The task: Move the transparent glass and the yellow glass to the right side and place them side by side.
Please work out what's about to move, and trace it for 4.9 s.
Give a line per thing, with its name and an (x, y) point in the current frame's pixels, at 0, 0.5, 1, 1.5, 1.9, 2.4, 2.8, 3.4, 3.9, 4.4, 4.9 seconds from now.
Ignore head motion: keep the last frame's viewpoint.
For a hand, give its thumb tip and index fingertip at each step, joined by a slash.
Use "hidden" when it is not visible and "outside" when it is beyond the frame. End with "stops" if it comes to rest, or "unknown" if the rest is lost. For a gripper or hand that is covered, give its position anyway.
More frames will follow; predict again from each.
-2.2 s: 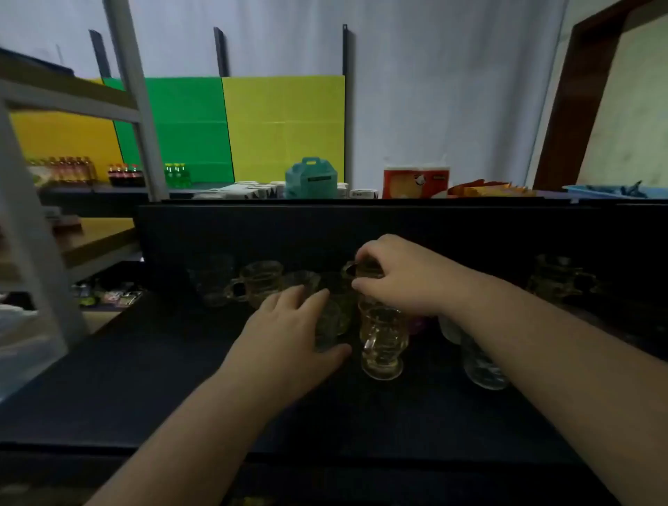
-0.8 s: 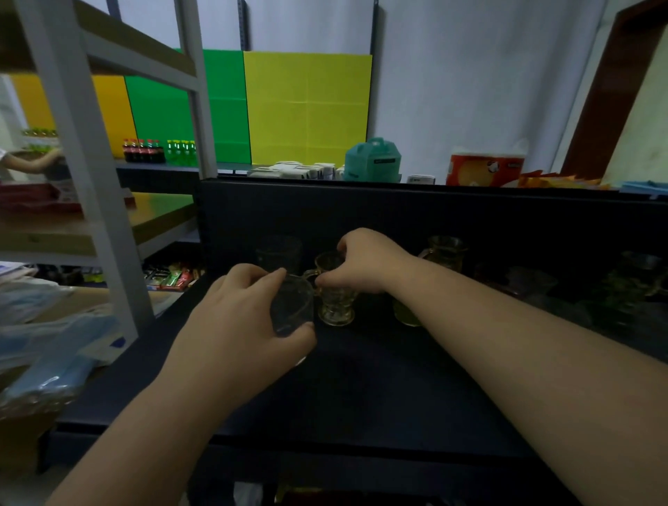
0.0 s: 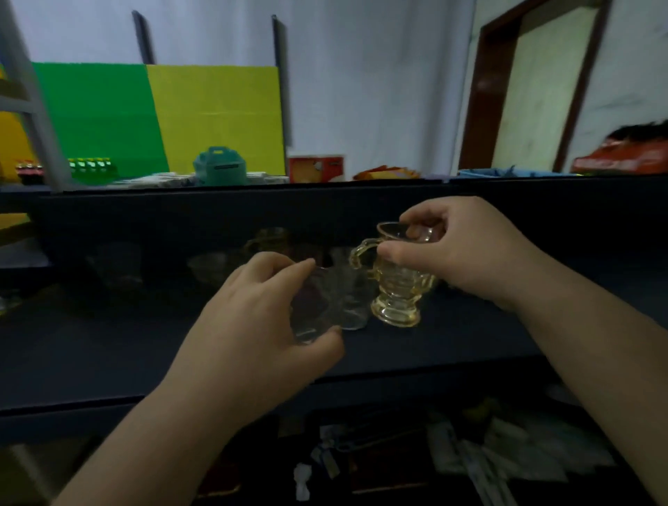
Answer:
yellow footed glass mug: (400, 275) outside (574, 246) (525, 242) stops
clear glass tumbler: (312, 305) (575, 314) (577, 258) (570, 252) (596, 263) (648, 247) (638, 245) (618, 236) stops
left hand: (347, 336)/(325, 248) (626, 339)/(577, 262) (610, 271)/(578, 228) (602, 259)/(569, 226) (631, 261)/(585, 226) outside/(640, 213) outside/(631, 216) (659, 244)/(614, 213) outside/(637, 248) (633, 354)/(572, 307) (449, 360)/(400, 320)
right hand: (380, 250)/(395, 215) (653, 277)/(656, 243) (563, 234)/(574, 211) (520, 235)/(521, 216) (569, 241)/(554, 219) outside outside outside outside (649, 311)/(603, 277) (502, 326)/(466, 296)

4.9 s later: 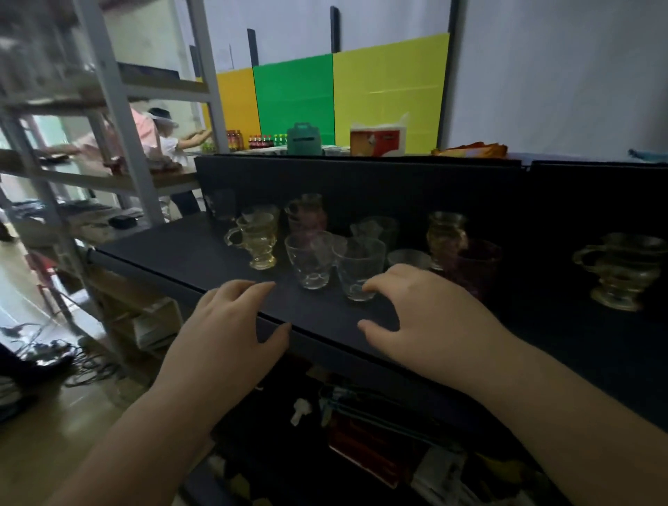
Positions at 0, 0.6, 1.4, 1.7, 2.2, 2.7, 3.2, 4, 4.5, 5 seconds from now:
clear glass tumbler: (221, 204) (221, 204) (221, 204) (227, 205) (215, 209) (193, 205) (308, 267) outside outside outside
yellow-green glass tumbler: (260, 215) (260, 215) (260, 215) (254, 223) (245, 206) (252, 187) (399, 285) outside outside outside
left hand: (292, 324)/(275, 276) (215, 245)/(214, 214) (213, 204)/(216, 182) (230, 206)/(230, 185) (216, 206)/(222, 186) (194, 203)/(204, 170) (308, 278)/(335, 219) outside outside outside
right hand: (352, 316)/(353, 280) (250, 231)/(256, 214) (227, 213)/(256, 194) (236, 224)/(262, 202) (226, 204)/(255, 184) (224, 175)/(268, 150) (355, 268)/(421, 224) outside outside outside

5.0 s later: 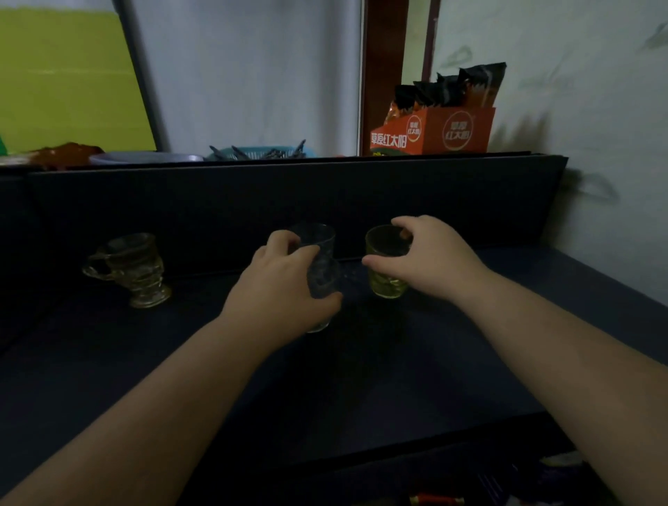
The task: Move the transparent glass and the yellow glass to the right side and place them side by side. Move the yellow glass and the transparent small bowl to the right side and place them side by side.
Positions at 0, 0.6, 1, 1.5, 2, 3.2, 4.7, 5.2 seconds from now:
clear glass tumbler: (323, 292) (333, 272) (330, 273) (325, 274) stops
yellow-green glass tumbler: (387, 262) (360, 248) (362, 241) stops
left hand: (347, 293)/(320, 239) (354, 274)/(331, 226) (360, 285)/(312, 223) (318, 352)/(260, 281) outside outside outside outside
right hand: (362, 259)/(391, 215) (341, 244)/(364, 209) (383, 253)/(388, 214) (377, 313)/(364, 270) (147, 414)/(151, 344) outside outside outside

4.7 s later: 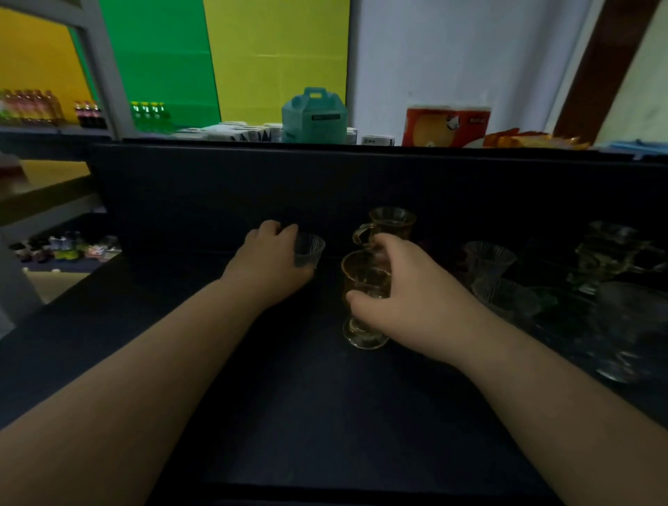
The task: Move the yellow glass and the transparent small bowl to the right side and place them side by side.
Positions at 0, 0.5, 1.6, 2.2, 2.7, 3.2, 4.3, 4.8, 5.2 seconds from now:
small clear ribbed bowl: (307, 251) (305, 254) outside outside outside outside outside outside outside
yellow footed glass mug: (365, 299) (367, 299) outside outside outside outside stops
left hand: (316, 266)/(294, 221) (317, 270)/(301, 242) outside outside outside outside outside outside outside
right hand: (345, 289)/(365, 233) (339, 293)/(374, 256) outside outside outside outside outside outside outside

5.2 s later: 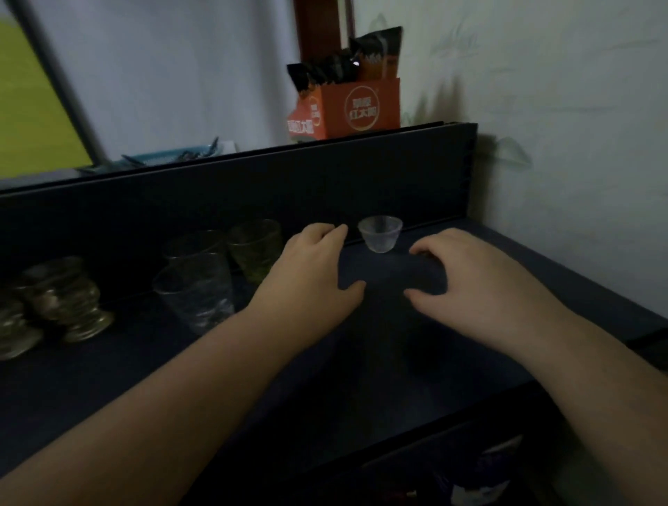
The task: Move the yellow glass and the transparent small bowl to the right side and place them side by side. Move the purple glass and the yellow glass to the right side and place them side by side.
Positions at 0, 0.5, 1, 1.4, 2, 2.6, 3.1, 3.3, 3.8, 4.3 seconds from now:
left hand: (365, 279)/(342, 217) outside outside outside unknown
right hand: (401, 291)/(404, 253) (105, 391)/(125, 321) outside outside outside outside outside outside outside outside

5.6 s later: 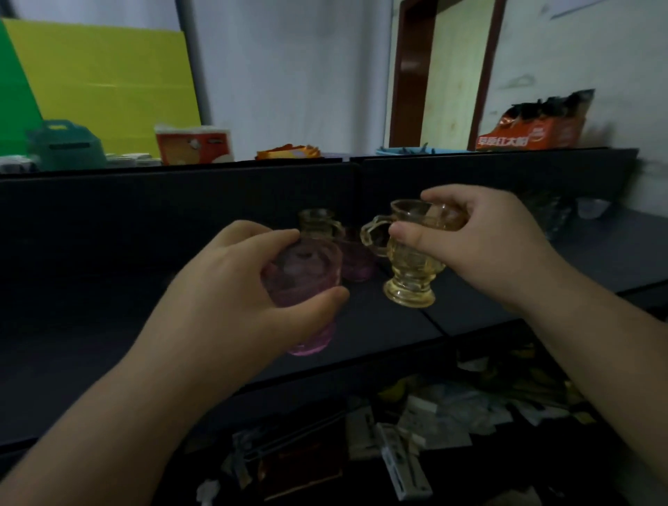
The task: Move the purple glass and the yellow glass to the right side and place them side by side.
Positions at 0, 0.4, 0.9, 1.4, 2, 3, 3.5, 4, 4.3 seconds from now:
purple glass tumbler: (306, 293) (441, 292) (442, 256) (466, 241) (592, 231) (569, 218) (564, 219) (564, 219) hidden
yellow footed glass mug: (413, 254) (536, 265) (473, 243) (450, 225) (447, 232) stops
left hand: (346, 303)/(309, 226) (511, 293)/(446, 235) (493, 251)/(447, 211) (531, 233)/(475, 199) (660, 229)/(607, 196) (614, 214)/(585, 195) (587, 226)/(557, 195) (480, 279)/(439, 238) (384, 327)/(339, 286)
right hand: (396, 226)/(416, 190) (531, 247)/(538, 212) (464, 231)/(477, 205) (466, 230)/(464, 199) (644, 226)/(620, 206) outside/(645, 213) (623, 234)/(600, 214) (513, 267)/(490, 238) (440, 297)/(418, 266)

